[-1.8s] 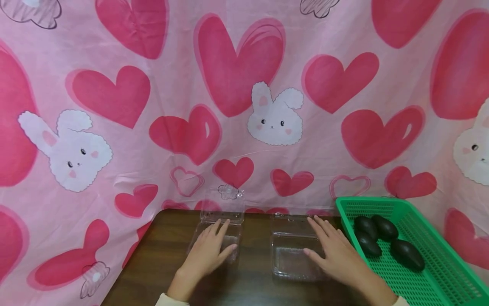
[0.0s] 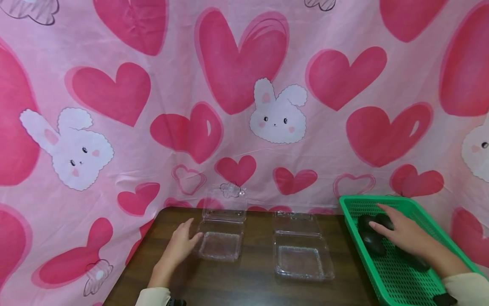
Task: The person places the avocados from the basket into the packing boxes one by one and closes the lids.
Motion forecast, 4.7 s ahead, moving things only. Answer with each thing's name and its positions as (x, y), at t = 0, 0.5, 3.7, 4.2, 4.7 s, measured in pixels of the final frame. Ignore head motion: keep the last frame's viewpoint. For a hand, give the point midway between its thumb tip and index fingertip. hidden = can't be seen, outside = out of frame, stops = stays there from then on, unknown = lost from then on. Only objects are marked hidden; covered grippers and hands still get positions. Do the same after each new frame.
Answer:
dark avocado: (413, 259) (413, 259) (410, 254) (410, 252) (399, 237)
left hand: (195, 229) (193, 233) (194, 243) stops
right hand: (378, 216) (394, 215) (413, 248) (413, 245) unknown

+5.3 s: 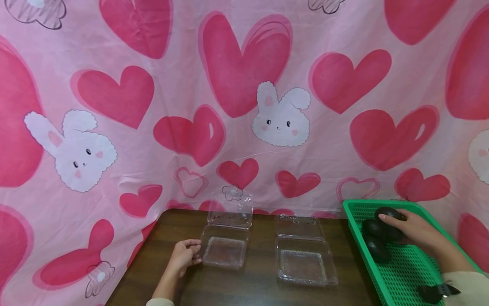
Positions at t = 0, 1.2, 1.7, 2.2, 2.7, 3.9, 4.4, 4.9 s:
dark avocado: (390, 221) (320, 222) (279, 227) (256, 233) (241, 240) (228, 248) (228, 249) (224, 250)
left hand: (198, 247) (208, 252) stops
right hand: (393, 214) (317, 217) (275, 223) (252, 228) (237, 235) (226, 245) stops

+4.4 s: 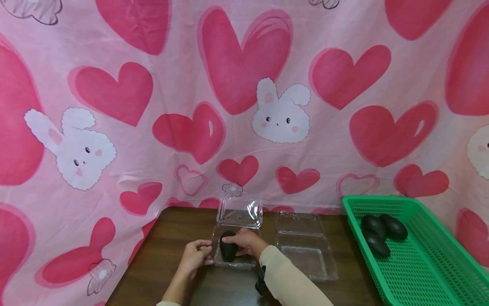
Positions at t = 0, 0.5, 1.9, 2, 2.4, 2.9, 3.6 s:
right hand: (227, 244) (227, 244) (238, 226) (241, 225) (257, 219) (291, 219) (337, 208)

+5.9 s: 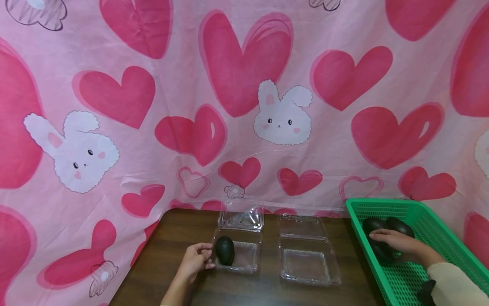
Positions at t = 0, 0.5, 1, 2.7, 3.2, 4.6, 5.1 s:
dark avocado: (382, 252) (382, 253) (382, 253) (384, 240) (379, 226) (319, 218) (293, 224)
right hand: (374, 238) (374, 243) (375, 245) (385, 230) (385, 215) (320, 211) (294, 217)

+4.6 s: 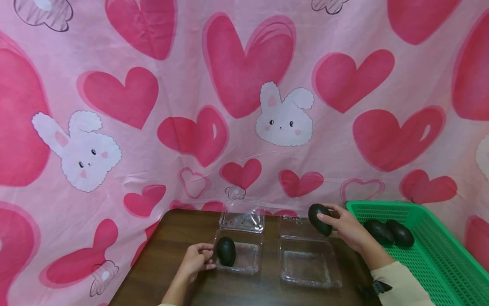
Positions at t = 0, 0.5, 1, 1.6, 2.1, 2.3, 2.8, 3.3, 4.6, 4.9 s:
dark avocado: (321, 219) (295, 224) (275, 228) (255, 238) (247, 245) (245, 247) stops
right hand: (321, 212) (295, 218) (273, 223) (254, 234) (244, 241) (241, 244) (240, 244) (241, 244) (263, 211) (265, 210)

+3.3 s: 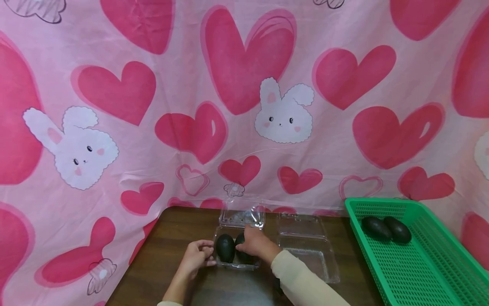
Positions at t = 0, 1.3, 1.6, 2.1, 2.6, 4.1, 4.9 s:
left hand: (212, 251) (212, 250) (212, 250) (212, 250) (212, 250) (212, 249) (204, 229)
right hand: (240, 242) (262, 209) (264, 208) (261, 212) (260, 208) (256, 218) (254, 240)

